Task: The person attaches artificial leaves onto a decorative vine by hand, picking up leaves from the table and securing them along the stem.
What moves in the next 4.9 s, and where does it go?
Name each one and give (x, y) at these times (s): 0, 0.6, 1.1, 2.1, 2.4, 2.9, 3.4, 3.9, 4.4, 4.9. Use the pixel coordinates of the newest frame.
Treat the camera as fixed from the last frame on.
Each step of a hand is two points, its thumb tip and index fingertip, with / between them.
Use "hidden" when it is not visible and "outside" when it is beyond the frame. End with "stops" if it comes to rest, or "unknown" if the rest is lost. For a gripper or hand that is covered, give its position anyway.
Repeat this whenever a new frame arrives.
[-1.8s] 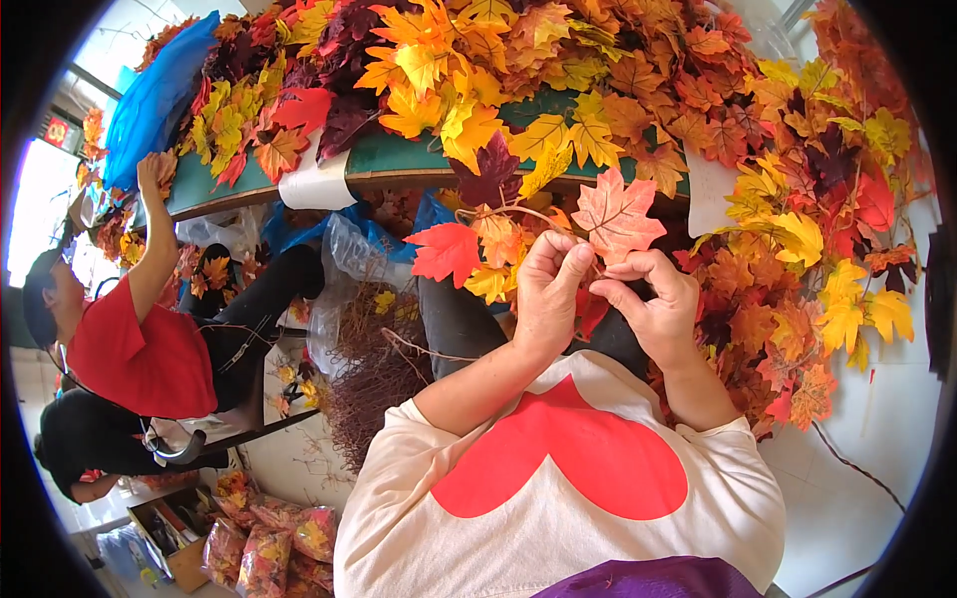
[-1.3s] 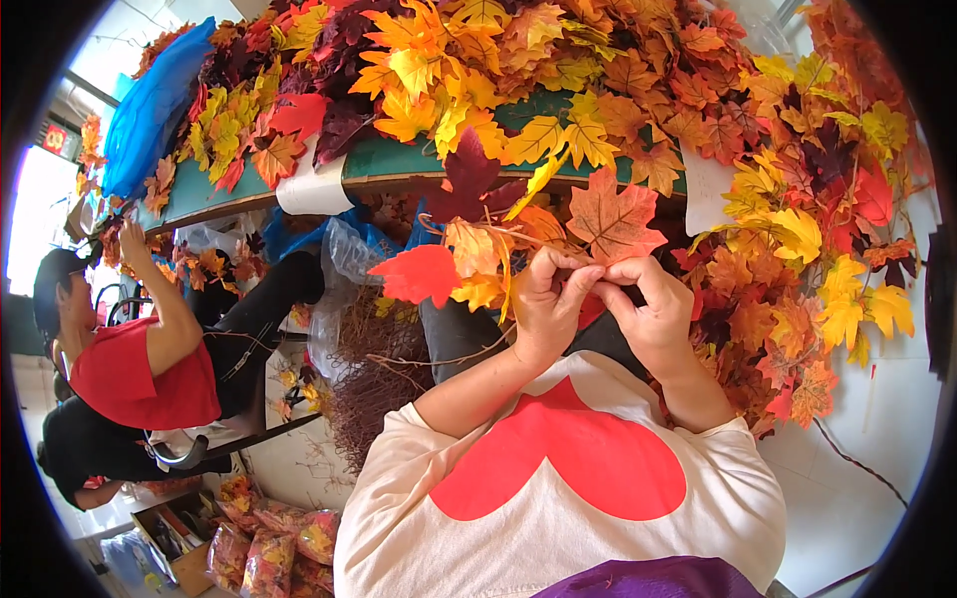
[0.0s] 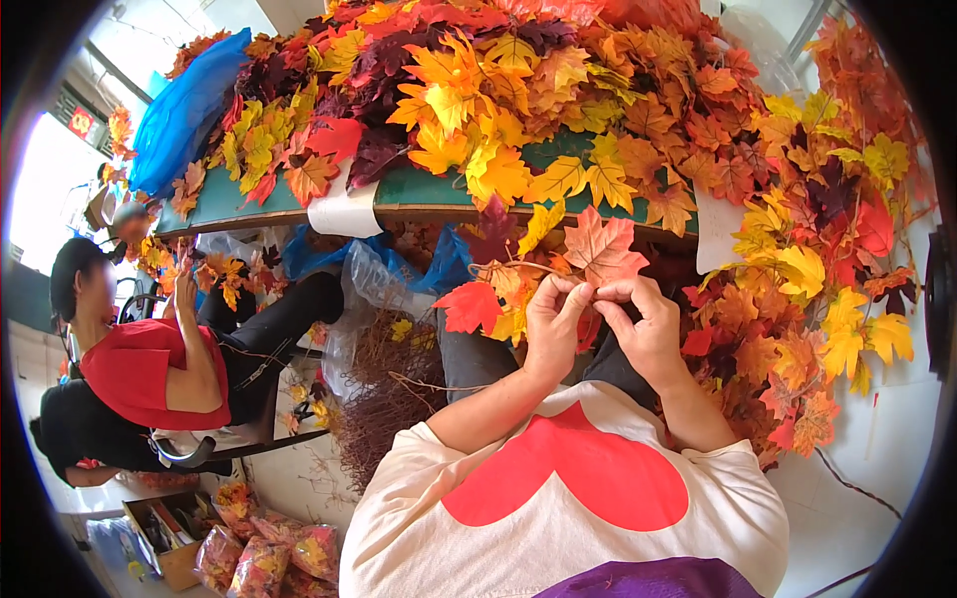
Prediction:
brown vine stem with artificial leaves: (520, 280) (532, 276) (543, 273) (533, 252) (538, 244) (544, 245) (553, 253) (538, 253) (547, 250) (552, 255)
orange veined maple leaf: hidden hidden hidden hidden (580, 85) (600, 140) (578, 308) (571, 328) (568, 348) (582, 325)
left hand: (583, 286)/(577, 294) (565, 265)/(587, 270) (580, 299)/(577, 275) (524, 278)/(532, 264) (523, 270)/(533, 257) (527, 259)/(539, 247) (558, 261)/(561, 249) (553, 260)/(554, 243) (556, 268)/(559, 256) (562, 271)/(566, 259)
right hand: (604, 304)/(611, 294) (600, 274)/(609, 264) (570, 318)/(572, 240) (565, 75)/(569, 65) (595, 72)/(595, 62) (636, 158)/(627, 130) (601, 271)/(596, 264) (566, 314)/(568, 299) (564, 317)/(568, 312) (591, 288)/(599, 288)

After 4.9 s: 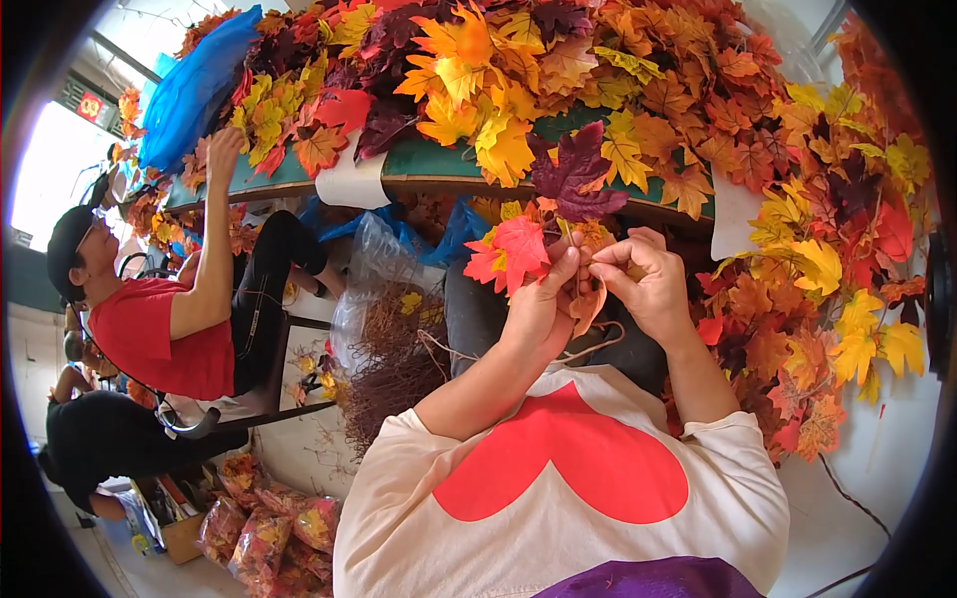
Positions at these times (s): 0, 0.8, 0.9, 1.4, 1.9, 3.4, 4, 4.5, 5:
brown vine stem with artificial leaves: (559, 232) (565, 242) (569, 243) (585, 248) (585, 246) (560, 256) (577, 229) (576, 237) (528, 262)
orange veined maple leaf: (588, 305) (593, 307) (595, 309) (609, 317) (590, 307) (543, 236) (570, 219) (591, 212) (555, 231)
red-orange maple leaf: hidden hidden hidden hidden hidden hidden hidden (760, 158) (624, 329)
left hand: (569, 249)/(574, 236) (576, 255)/(580, 244) (579, 259)/(584, 248) (588, 264)/(598, 260) (588, 263)/(598, 244) (533, 270)/(538, 265) (553, 251)/(563, 245) (565, 238)/(586, 232) (583, 255)/(585, 261)
right hand: (598, 267)/(606, 268) (604, 269)/(611, 261) (604, 273)/(610, 257) (606, 279)/(614, 257) (603, 261)/(619, 257) (621, 224)/(613, 214) (753, 132)/(754, 129) (781, 117)/(779, 120) (607, 289)/(613, 276)

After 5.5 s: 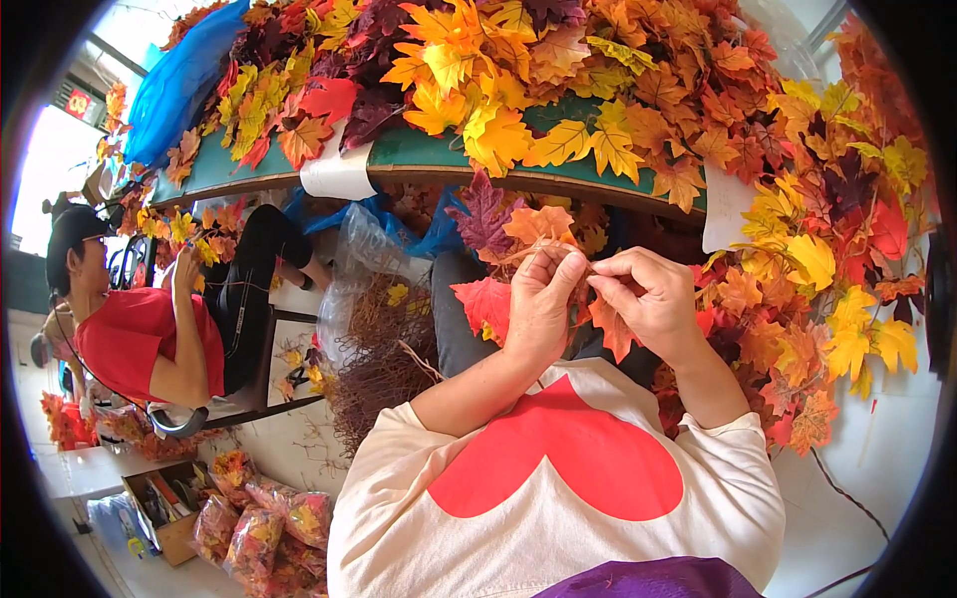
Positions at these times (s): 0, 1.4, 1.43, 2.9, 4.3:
brown vine stem with artificial leaves: (516, 257) (542, 280) (537, 277) (504, 250) (549, 240)
orange veined maple leaf: (540, 227) (546, 299) (535, 300) hidden hidden
red-orange maple leaf: (613, 324) (504, 241) (499, 234) (460, 233) (552, 163)
yellow two-leaf sprig: (589, 147) (589, 147) (589, 147) (595, 309) (600, 308)
left hand: (574, 252)/(574, 256) (545, 278)/(558, 260) (543, 279)/(556, 263) (550, 248)/(549, 248) (578, 275)/(576, 238)
right hand: (597, 281)/(605, 269) (574, 264)/(557, 254) (566, 268)/(549, 257) (586, 270)/(588, 262) (581, 245)/(591, 240)

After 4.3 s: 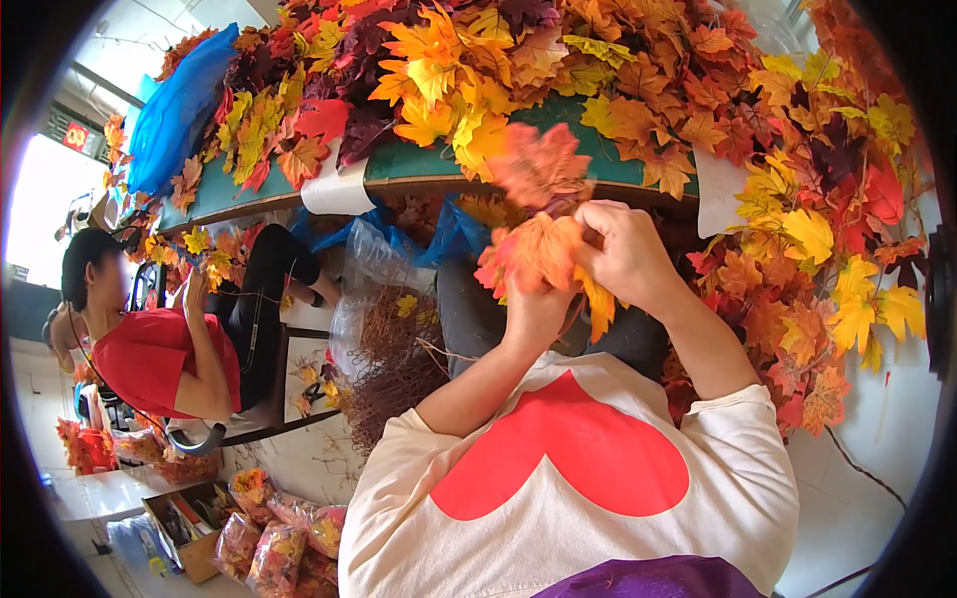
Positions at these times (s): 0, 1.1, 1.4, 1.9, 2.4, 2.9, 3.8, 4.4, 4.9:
brown vine stem with artificial leaves: (541, 239) (548, 277) (553, 272) (547, 268) (539, 274) (545, 271) (553, 257) (536, 238) (516, 247)
yellow two-leaf sprig: (597, 302) (487, 258) (491, 241) (500, 219) (509, 227) (515, 214) (507, 221) (493, 230) (484, 248)
light orange maple leaf: hidden hidden hidden hidden hidden hidden (713, 128) (705, 128) (647, 216)
left hand: (573, 271)/(569, 235) (552, 265)/(560, 250) (547, 270)/(557, 253) (544, 272)/(555, 248) (541, 268)/(548, 253) (542, 266)/(564, 248) (546, 249)/(550, 248) (551, 244)/(558, 241) (562, 232)/(567, 231)
right hand: (572, 241)/(582, 236) (533, 236)/(529, 230) (530, 233)/(533, 238) (536, 228)/(541, 230) (544, 234)/(549, 225) (545, 212)/(544, 198) (535, 243)/(541, 231) (699, 152)/(692, 142) (609, 240)/(618, 222)

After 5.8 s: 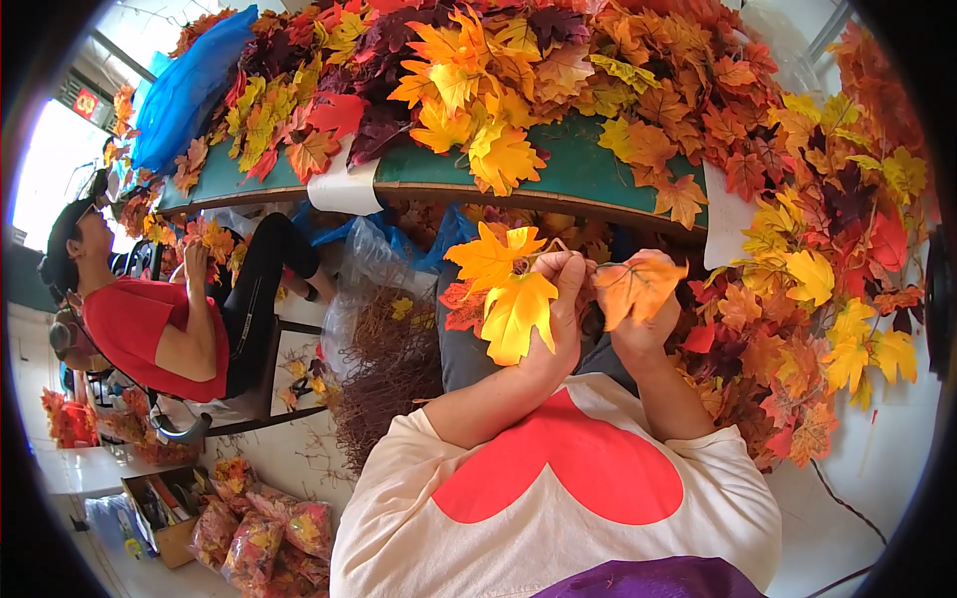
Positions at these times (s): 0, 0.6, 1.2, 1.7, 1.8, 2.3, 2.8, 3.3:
brown vine stem with artificial leaves: (516, 281) (524, 292) (538, 275) (564, 262) (563, 262) (577, 259) (530, 308) (548, 242)
yellow two-leaf sprig: (505, 284) (531, 307) (533, 260) (534, 229) (533, 224) (545, 219) (488, 290) (518, 221)
light orange maple leaf: (639, 286) (644, 297) (629, 296) (608, 239) (587, 225) (578, 214) (589, 203) (600, 192)
left hand: (573, 260)/(572, 262) (589, 267)/(587, 270) (587, 284)/(587, 267) (584, 269)/(585, 249) (584, 268)/(591, 250) (580, 295)/(597, 280) (549, 288)/(557, 277) (546, 260)/(554, 248)
right hand: (604, 283)/(620, 268) (612, 279)/(609, 276) (599, 270)/(605, 260) (599, 243)/(600, 239) (595, 234)/(598, 235) (596, 221)/(602, 221) (534, 277)/(536, 272) (681, 201)/(684, 183)

